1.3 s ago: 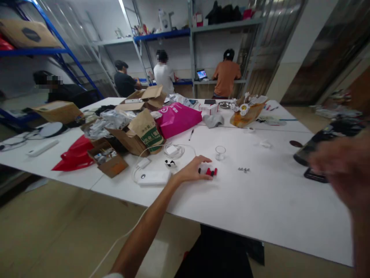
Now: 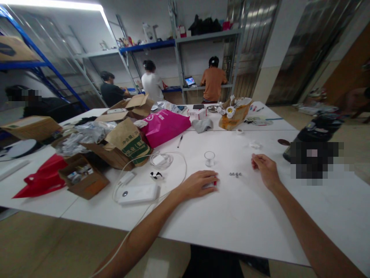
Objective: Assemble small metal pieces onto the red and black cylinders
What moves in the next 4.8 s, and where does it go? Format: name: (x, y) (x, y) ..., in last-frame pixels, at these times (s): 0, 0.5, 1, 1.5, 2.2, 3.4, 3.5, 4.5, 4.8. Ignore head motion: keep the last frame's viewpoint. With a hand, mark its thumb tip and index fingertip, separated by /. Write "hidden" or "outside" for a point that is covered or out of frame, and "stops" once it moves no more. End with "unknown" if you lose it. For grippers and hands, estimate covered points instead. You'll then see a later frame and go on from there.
left hand: (216, 192)/(221, 182) (209, 186)/(215, 179) (208, 187)/(215, 180) (205, 183)/(209, 173) (182, 160)/(177, 155) (177, 156)/(176, 155) stops
right hand: (252, 155)/(253, 160) (253, 156)/(254, 160) (254, 156)/(254, 160) (259, 155)/(260, 159) (259, 161)/(266, 158) (262, 158)/(265, 157) (261, 157)/(264, 157) (235, 177)/(236, 174) (235, 177)/(236, 174)

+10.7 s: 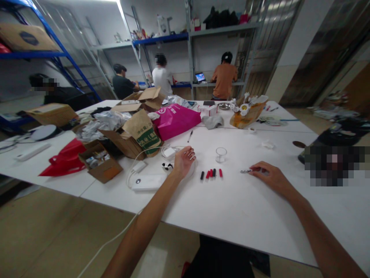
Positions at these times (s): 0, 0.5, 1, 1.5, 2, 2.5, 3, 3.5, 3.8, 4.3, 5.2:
left hand: (190, 149)/(189, 149) (190, 148)/(189, 149) (191, 149)/(189, 149) (190, 149)/(190, 149) (192, 151)/(188, 148) (193, 156)/(189, 150) (191, 152)/(188, 149) stops
right hand: (250, 172)/(250, 170) (250, 172)/(251, 170) (251, 172)/(252, 170) (256, 165)/(258, 164) (271, 161)/(274, 159) (270, 165)/(275, 160) (273, 161)/(277, 159) stops

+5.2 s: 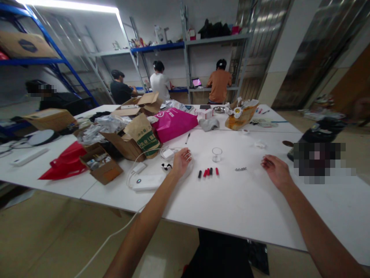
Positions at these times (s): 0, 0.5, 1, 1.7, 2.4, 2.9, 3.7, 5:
black cylinder: (200, 174) (200, 174) (200, 174) (200, 174) (199, 173) (192, 150) (195, 151) (215, 157)
small metal piece: (236, 170) (236, 170) (236, 170) (236, 170) (236, 170) (236, 170) (234, 170) (234, 158)
left hand: (188, 150)/(186, 150) (188, 150)/(187, 150) (188, 150)/(187, 150) (197, 154)/(194, 155) (201, 174)/(198, 176) (192, 147)/(191, 154) (195, 149)/(194, 154) (216, 160)/(216, 157)
right hand: (265, 157)/(267, 157) (265, 157)/(266, 158) (265, 157)/(266, 157) (264, 157)/(266, 157) (257, 159)/(259, 158) (243, 168)/(245, 162) (235, 172)/(234, 171) (236, 160)/(236, 157)

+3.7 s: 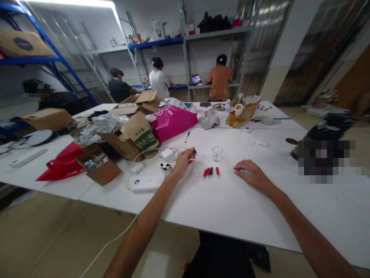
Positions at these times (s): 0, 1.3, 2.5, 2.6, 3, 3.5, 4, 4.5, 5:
black cylinder: (194, 151) (215, 157) (226, 166) stops
small metal piece: (235, 169) (235, 158) (230, 166) stops
left hand: (194, 148)/(194, 153) (216, 160)/(216, 157) (226, 169)/(232, 165) (226, 169)/(231, 166) (227, 169)/(231, 167) (227, 168)/(228, 167) (227, 168)/(225, 173) (227, 168)/(225, 172) (227, 167)/(228, 167)
right hand: (236, 172)/(235, 171) (237, 160)/(237, 157) (231, 170)/(231, 166) stops

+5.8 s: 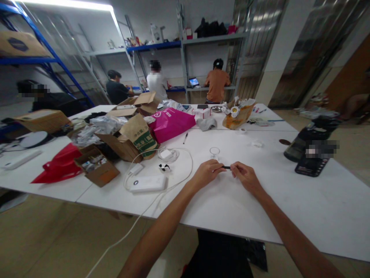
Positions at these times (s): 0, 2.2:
left hand: (225, 170)/(225, 169) (203, 176)/(204, 172)
right hand: (231, 166)/(233, 174) (300, 167)/(313, 164)

